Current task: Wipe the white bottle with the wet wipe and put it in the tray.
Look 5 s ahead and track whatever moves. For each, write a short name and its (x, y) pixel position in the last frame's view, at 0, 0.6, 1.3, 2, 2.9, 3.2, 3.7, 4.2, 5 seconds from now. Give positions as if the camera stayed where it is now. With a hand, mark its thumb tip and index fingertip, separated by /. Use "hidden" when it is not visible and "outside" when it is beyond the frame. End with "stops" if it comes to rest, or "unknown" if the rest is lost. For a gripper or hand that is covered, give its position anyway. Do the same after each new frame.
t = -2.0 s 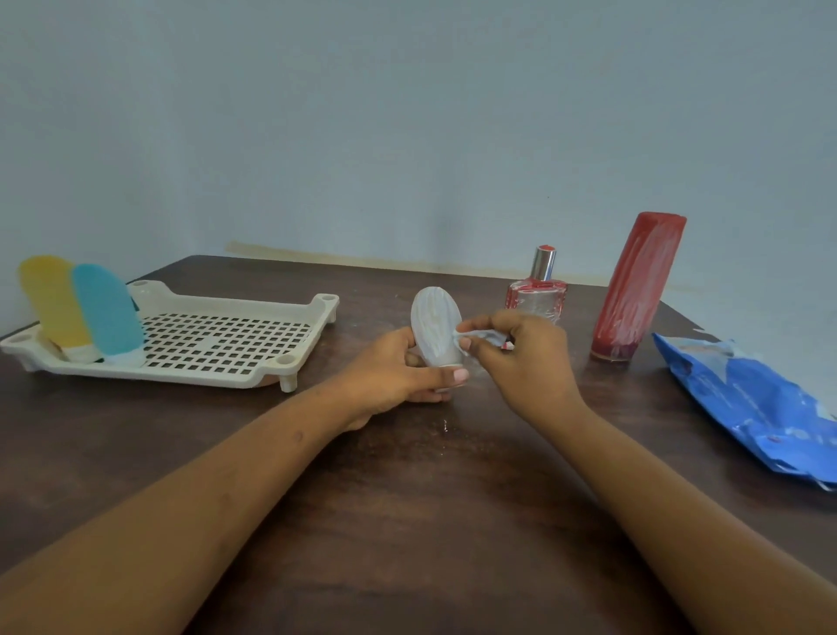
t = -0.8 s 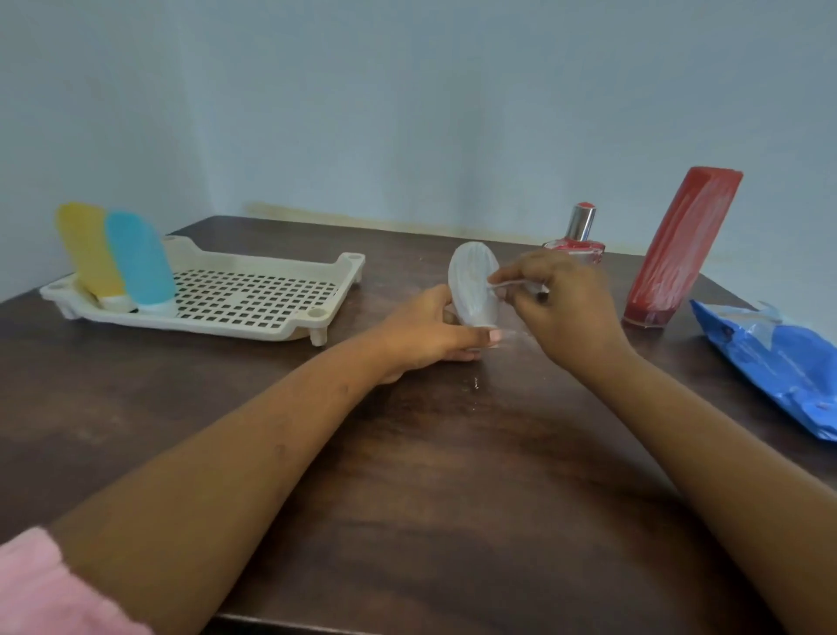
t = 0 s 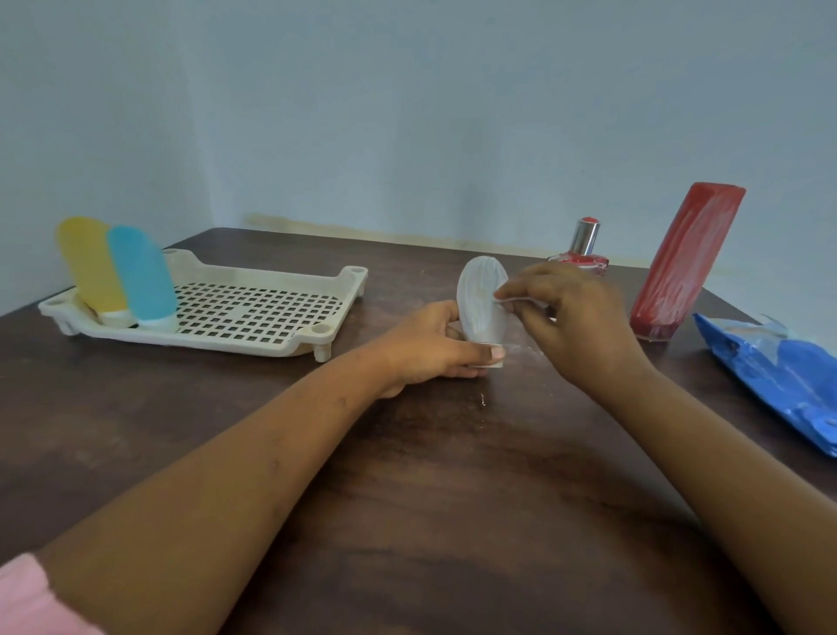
white squeeze bottle: (483, 308) (456, 266) (462, 250) (444, 255) (478, 306) (475, 307) (480, 309) (483, 307) (490, 307)
white wet wipe: (518, 304) (526, 310) (513, 306) (498, 328) (517, 332) (513, 335) (524, 323) (513, 324) (506, 328)
left hand: (502, 356)/(490, 323) (489, 297)/(478, 284) (508, 293)/(495, 265) (485, 297)/(463, 269) (506, 354)/(486, 326) (503, 355)/(487, 333) (506, 350)/(489, 341) (511, 352)/(484, 350) (512, 353)/(486, 350)
right hand: (513, 300)/(497, 292) (509, 296)/(513, 290) (519, 287)/(497, 277) (492, 310)/(478, 313) (499, 316)/(498, 307) (492, 326)/(487, 317) (501, 320)/(495, 310) (490, 322)/(479, 316) (490, 335)/(505, 308)

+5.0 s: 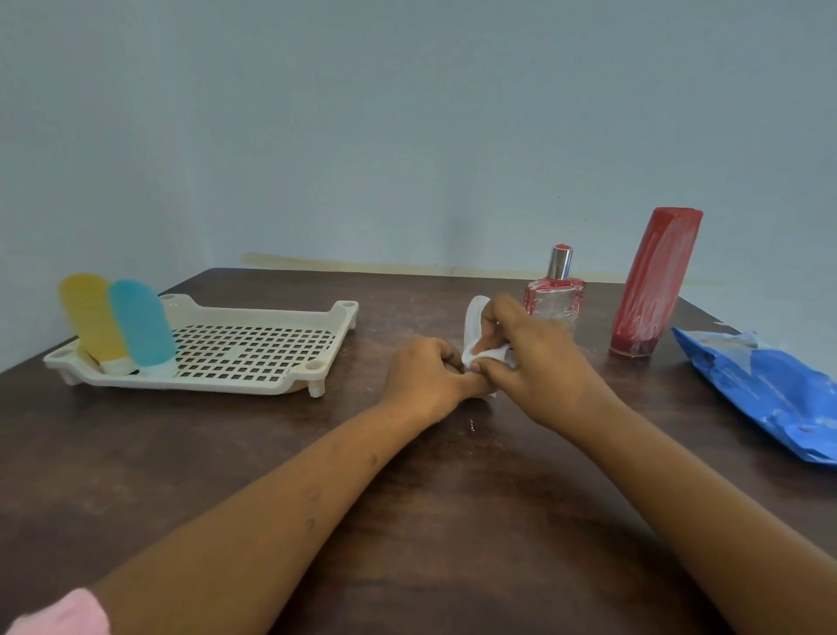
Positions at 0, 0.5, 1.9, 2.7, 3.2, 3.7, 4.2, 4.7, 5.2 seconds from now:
white squeeze bottle: (475, 334) (477, 340) (506, 308) (482, 334) (478, 338) (477, 340) stops
white wet wipe: (489, 355) (490, 352) hidden (478, 367) (507, 340) (515, 337) (513, 329) (508, 327) (516, 326)
right hand: (474, 362)/(486, 336) (476, 358)/(482, 329) (497, 355)/(452, 344) (487, 367)/(473, 364) (499, 333)/(492, 324) (503, 329)/(500, 322) (499, 317)/(496, 311) (500, 316)/(495, 309) (502, 310)/(498, 304)

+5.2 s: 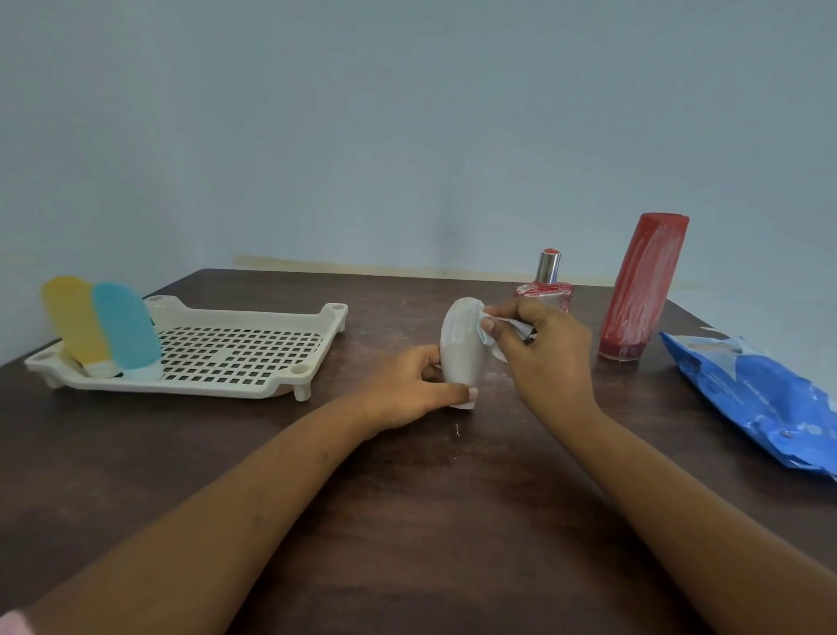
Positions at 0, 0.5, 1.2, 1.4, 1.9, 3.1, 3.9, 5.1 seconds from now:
white squeeze bottle: (462, 348) (463, 353) (464, 352) (459, 353) (461, 327) (478, 369) (481, 365) (444, 316)
white wet wipe: (502, 331) (501, 332) (489, 337) (477, 350) hidden hidden (483, 318) (503, 375)
left hand: (480, 391)/(471, 368) (477, 402)/(474, 371) (501, 396)/(489, 374) (492, 397)/(483, 376) (481, 399)/(476, 384) (507, 402)/(497, 383) (496, 403)/(495, 370) (460, 353)/(457, 342)
right hand: (489, 315)/(485, 308) (486, 317)/(484, 308) (474, 328)/(471, 318) (462, 346)/(458, 340) (463, 389)/(447, 377) (478, 358)/(463, 335) (476, 323)/(470, 313) (481, 349)/(481, 352)

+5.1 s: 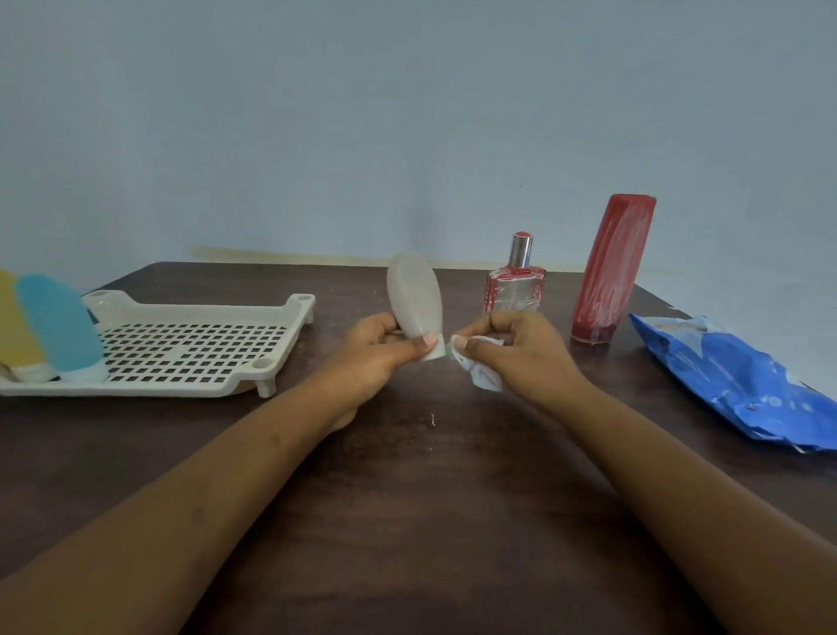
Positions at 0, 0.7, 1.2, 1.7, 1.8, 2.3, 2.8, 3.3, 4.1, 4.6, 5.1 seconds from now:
white squeeze bottle: (416, 302) (420, 299) (431, 308) (445, 312) (450, 309) (457, 323) (445, 336) (435, 337) (436, 334) (440, 336) (433, 331)
white wet wipe: (479, 361) (491, 330) (485, 340) (491, 345) (492, 346) (498, 350) (494, 351) (477, 334) (471, 343) (471, 341) (449, 361)
left hand: (434, 341)/(430, 329) (440, 345)/(409, 317) (454, 351)/(405, 334) (470, 364)/(413, 343) (476, 365)/(422, 339) (470, 374)/(436, 285) (464, 384)/(429, 290) (454, 376)/(430, 301) (456, 376)/(434, 301) (460, 375)/(424, 293) (460, 379)/(428, 297)
right hand: (455, 336)/(455, 339) (494, 308)/(485, 300) (482, 324)/(456, 314) (450, 322)/(447, 311) (459, 316)/(452, 303) (467, 312)/(458, 332) (480, 307)/(466, 336) (463, 331)/(453, 321) (462, 344)/(441, 334) (469, 342)/(442, 335) (457, 359)/(417, 357)

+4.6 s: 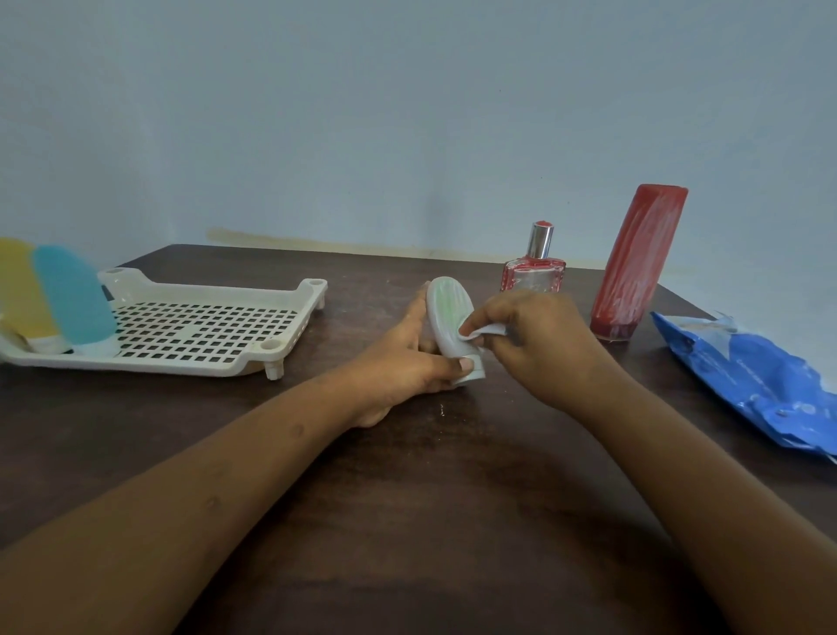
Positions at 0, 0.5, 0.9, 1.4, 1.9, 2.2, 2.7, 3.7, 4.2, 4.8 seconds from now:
white squeeze bottle: (452, 325) (446, 320) (449, 326) (445, 306) (445, 305) (442, 314) (441, 321) (435, 322) (438, 323) (444, 331)
white wet wipe: (485, 331) (462, 351) (457, 339) hidden hidden hidden (459, 340) (469, 342) (480, 326) (493, 325)
left hand: (472, 366)/(437, 281) (471, 370)/(442, 285) (470, 368)/(446, 284) (462, 376)/(438, 280) (462, 376)/(451, 285) (465, 368)/(443, 291) (454, 370)/(448, 307) (447, 365)/(448, 314) (447, 364)/(446, 313) (461, 371)/(454, 319)
right hand: (483, 332)/(455, 324) (469, 349)/(428, 345) (469, 346)/(436, 332) (469, 366)/(439, 358) (454, 364)/(434, 354) (477, 360)/(432, 346) (478, 345)/(441, 336) (476, 342)/(447, 338) (471, 331)/(457, 323) (474, 326)/(463, 319)

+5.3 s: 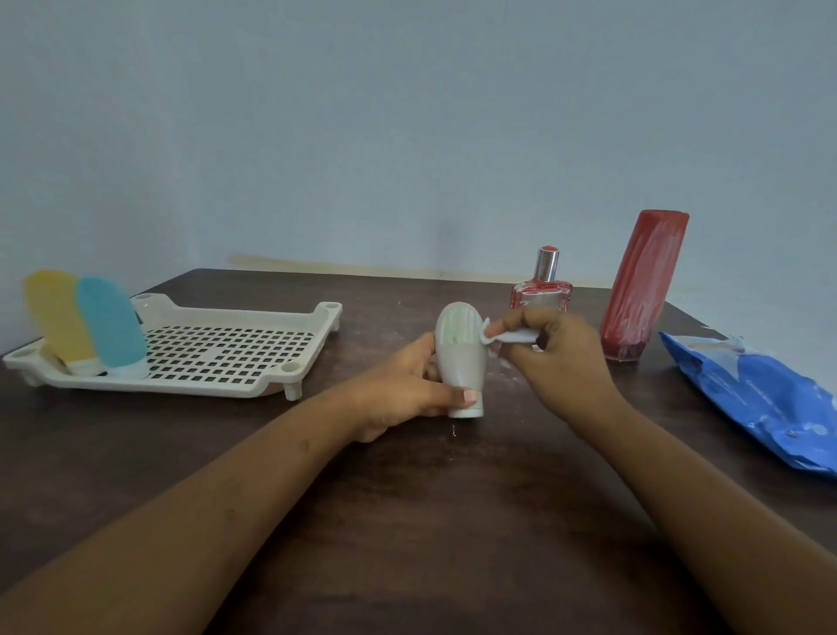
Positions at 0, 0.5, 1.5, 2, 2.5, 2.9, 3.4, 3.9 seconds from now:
white wet wipe: (510, 335) (500, 336) (494, 337) (485, 360) (487, 322) (473, 355) (480, 336) (466, 342)
right hand: (492, 339)/(483, 330) (491, 334)/(477, 315) (497, 335)/(476, 317) (500, 360)/(465, 348) (493, 320)/(471, 309) (494, 372)/(460, 347) (500, 350)/(474, 329) (493, 369)/(463, 337)

